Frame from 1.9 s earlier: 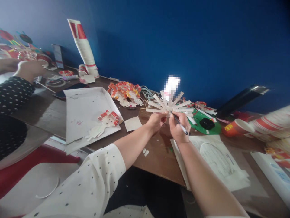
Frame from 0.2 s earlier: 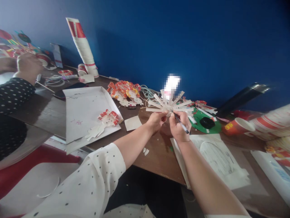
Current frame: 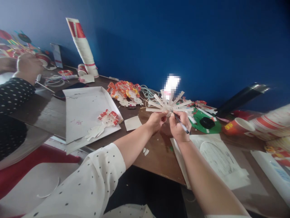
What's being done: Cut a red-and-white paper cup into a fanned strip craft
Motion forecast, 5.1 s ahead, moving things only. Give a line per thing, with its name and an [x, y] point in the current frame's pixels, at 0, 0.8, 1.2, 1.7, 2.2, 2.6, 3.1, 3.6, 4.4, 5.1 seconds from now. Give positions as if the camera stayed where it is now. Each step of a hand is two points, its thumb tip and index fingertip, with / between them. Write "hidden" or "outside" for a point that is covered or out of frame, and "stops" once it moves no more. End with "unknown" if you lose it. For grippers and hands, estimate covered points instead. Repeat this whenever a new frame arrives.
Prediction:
white fanned paper cup craft: [169, 107] [169, 107] [170, 106] [170, 106] [170, 107] [168, 106] [163, 102] [169, 107] stops
black and white pen: [182, 124] [182, 124] [181, 124] [181, 124] [181, 124] [182, 126] [181, 124] hidden hidden [187, 128]
left hand: [170, 110]/[166, 113] [170, 110]/[166, 113] [170, 110]/[166, 112] [170, 111]/[166, 112] [170, 110]/[166, 112] [169, 110]/[165, 112] [163, 106]/[160, 105] [173, 111]/[168, 112] stops

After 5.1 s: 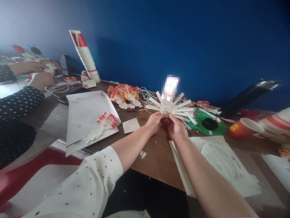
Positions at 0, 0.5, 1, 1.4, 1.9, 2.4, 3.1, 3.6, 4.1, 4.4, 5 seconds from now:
black and white pen: [186, 130] [184, 126] [182, 123] [180, 124] stops
left hand: [169, 112]/[167, 113] [166, 110]/[164, 111] [162, 108]/[160, 110] [165, 110]/[162, 111] [167, 111]/[165, 113] stops

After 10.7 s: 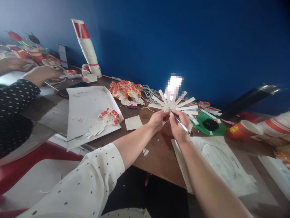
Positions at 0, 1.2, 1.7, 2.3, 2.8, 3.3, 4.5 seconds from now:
black and white pen: [182, 124] [182, 124] [182, 124] [181, 124] [181, 124] [189, 125] [183, 124]
right hand: [172, 114]/[172, 110] [171, 114]/[171, 111] [171, 113]/[171, 111] [171, 113]/[171, 110] [171, 114]/[172, 110] [178, 113]/[179, 109] [172, 114]/[173, 110]

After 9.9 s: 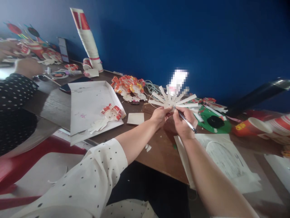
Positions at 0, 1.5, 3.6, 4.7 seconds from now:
white fanned paper cup craft: [172, 102] [172, 102] [167, 100] [168, 101]
black and white pen: [187, 121] [187, 121] [198, 118] [191, 118]
left hand: [172, 107]/[170, 106] [172, 107]/[171, 106] [168, 105]/[164, 102] [169, 107]/[168, 104]
right hand: [176, 111]/[176, 107] [176, 111]/[176, 108] [198, 109]/[201, 112] [188, 119]/[189, 118]

